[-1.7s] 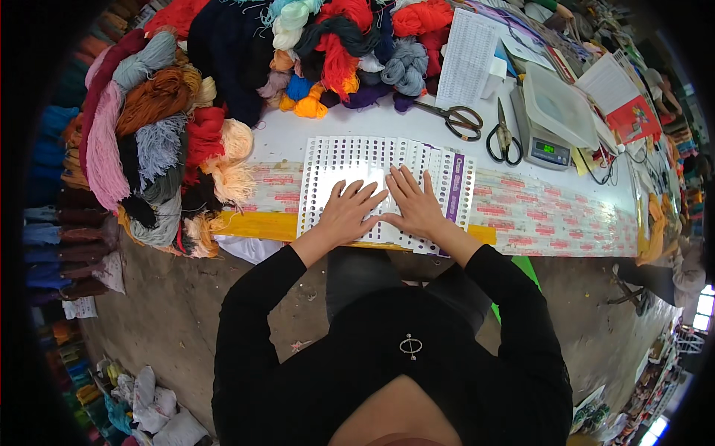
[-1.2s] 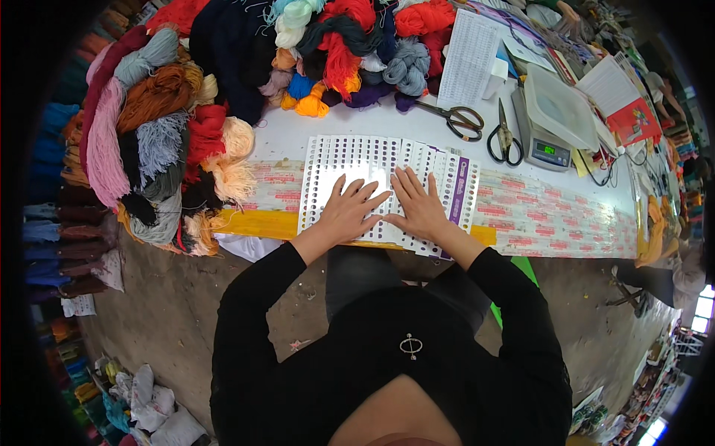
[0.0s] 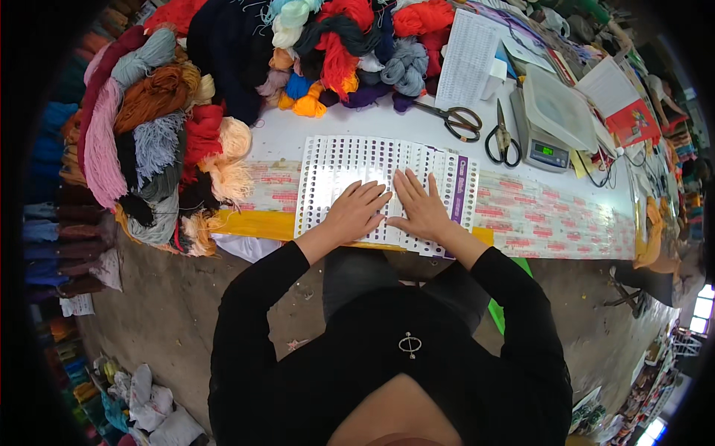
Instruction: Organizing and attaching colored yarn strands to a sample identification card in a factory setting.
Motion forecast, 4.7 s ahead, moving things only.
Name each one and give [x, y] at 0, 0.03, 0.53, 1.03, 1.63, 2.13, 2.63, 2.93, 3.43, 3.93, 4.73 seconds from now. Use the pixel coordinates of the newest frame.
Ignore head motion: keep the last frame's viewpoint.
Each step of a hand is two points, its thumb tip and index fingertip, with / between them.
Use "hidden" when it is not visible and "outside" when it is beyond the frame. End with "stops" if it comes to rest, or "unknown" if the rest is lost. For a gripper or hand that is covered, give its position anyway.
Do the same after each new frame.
left hand: [381, 216]/[390, 194] [381, 217]/[390, 194] [378, 215]/[387, 193] [389, 211]/[391, 194] [396, 212]/[401, 192] [400, 211]/[407, 193] [406, 212]/[413, 192] [406, 213]/[414, 193] [415, 214]/[421, 194] [415, 213]/[420, 196] [419, 211]/[426, 197]

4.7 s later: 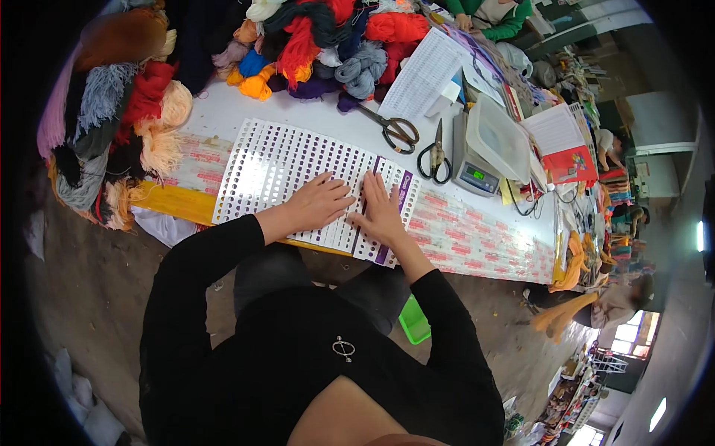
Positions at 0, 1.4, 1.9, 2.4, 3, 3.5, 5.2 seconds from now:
left hand: [342, 213]/[351, 200] [354, 216]/[365, 202] [353, 214]/[366, 201] [354, 214]/[366, 202] [356, 215]/[365, 204] [228, 254]/[231, 253] [79, 112]/[98, 95]

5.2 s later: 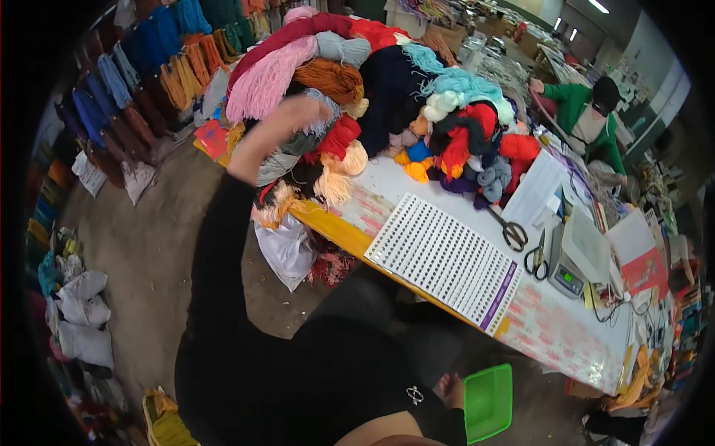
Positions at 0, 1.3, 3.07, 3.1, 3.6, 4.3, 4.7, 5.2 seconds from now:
maroon yarn skein: [281, 38] [199, 56] [254, 99] [254, 99] [173, 155] [221, 263] [226, 250] [228, 262]
left hand: [318, 111]/[328, 112] [185, 26]/[163, 39] [268, 76]/[274, 69] [264, 78]/[270, 70] [177, 163]/[161, 157] [228, 259]/[213, 233] [229, 267]/[217, 232] [227, 261]/[220, 248]
right hand: [457, 373]/[451, 375] [414, 309]/[409, 294] [334, 144]/[335, 154] [334, 144]/[338, 154] [230, 192]/[227, 153] [245, 249]/[235, 221] [252, 237]/[241, 220] [251, 245]/[243, 236]

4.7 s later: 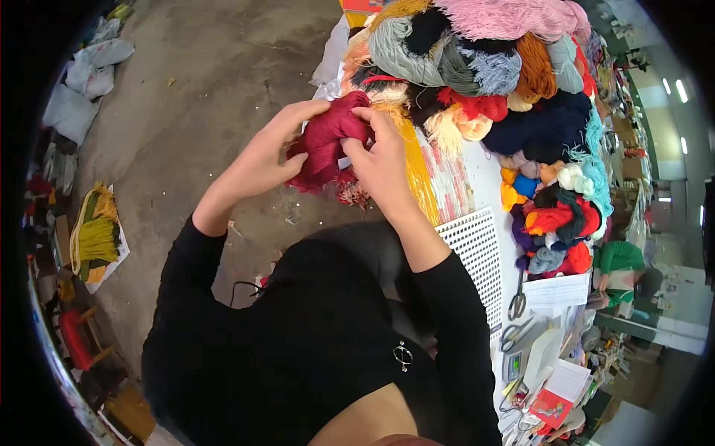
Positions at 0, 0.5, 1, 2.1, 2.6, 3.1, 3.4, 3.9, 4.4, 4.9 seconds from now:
maroon yarn skein: [328, 140] [318, 154] [319, 158] [387, 124] [482, 113] [521, 112] [506, 186] [492, 183] [492, 183] [495, 176]
left hand: [305, 152]/[329, 105] [306, 142]/[314, 124] [288, 129]/[302, 112] [410, 120]/[446, 134] unknown
right hand: [357, 139]/[361, 112] [347, 146]/[346, 128] [359, 139]/[336, 123] [438, 171]/[437, 156] [502, 250]/[501, 239] [498, 272]/[496, 264] [502, 241]/[499, 236] [496, 232]/[493, 226] [504, 241]/[494, 241] [506, 246]/[494, 248]

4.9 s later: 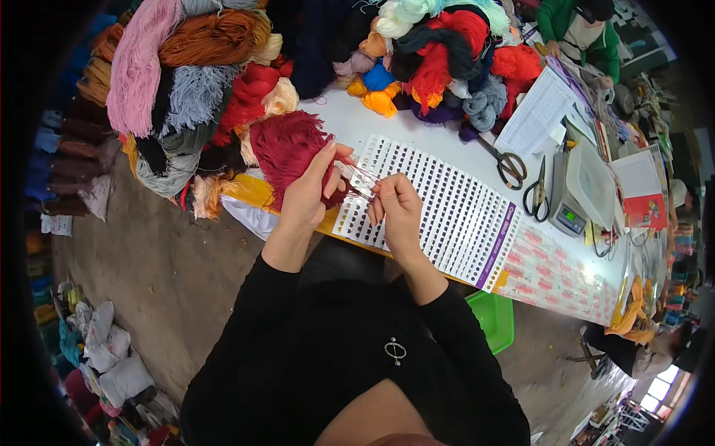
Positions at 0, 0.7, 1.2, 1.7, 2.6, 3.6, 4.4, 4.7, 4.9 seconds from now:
maroon yarn skein: [290, 154] [252, 147] [206, 148] [263, 161] [285, 144] [282, 141] [277, 146] [264, 142] [276, 154]
thin bunch of maroon yarn strands: [361, 182] [472, 201] [545, 259] [527, 230] [450, 199] [331, 106] [319, 115] [310, 110] [325, 114]
left hand: [330, 144]/[351, 151] [156, 76]/[161, 86] [73, 117]/[75, 102] [296, 108]/[311, 109] [371, 134]/[370, 147] [278, 71]/[286, 72] [264, 105]/[271, 92] [252, 96]/[260, 82] [268, 103]/[271, 105]
right hand: [387, 179]/[379, 193] [596, 247]/[597, 238] [627, 256]/[622, 252] [474, 177]/[474, 172] [376, 140]/[379, 144] [365, 147]/[378, 136] [366, 148]/[379, 139] [355, 146]/[369, 135] [363, 148]/[376, 138]

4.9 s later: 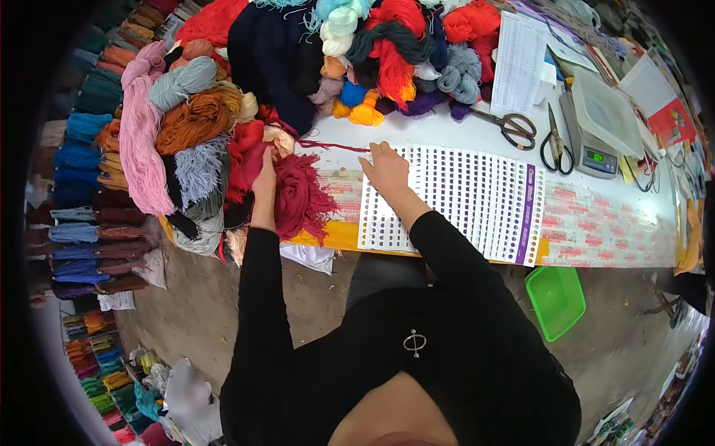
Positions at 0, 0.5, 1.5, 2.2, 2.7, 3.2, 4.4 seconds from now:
fanned stack of white perforated cards: [451, 203] [449, 202] [463, 204] [472, 202] stops
maroon yarn skein: [294, 192] [326, 202] [354, 202] [349, 177] [319, 195] [316, 195] [316, 190]
left hand: [269, 151]/[274, 151] [400, 204]/[407, 192] [420, 238]/[438, 227] [424, 173]/[435, 158] [381, 165]/[407, 161] [367, 160]/[382, 158] [358, 155]/[371, 156]
right hand: [363, 161]/[373, 147] [440, 199]/[431, 172] [465, 224]/[450, 196] [475, 198]/[469, 172] [402, 179]/[398, 183] [423, 183]/[418, 193] [401, 195]/[398, 203]

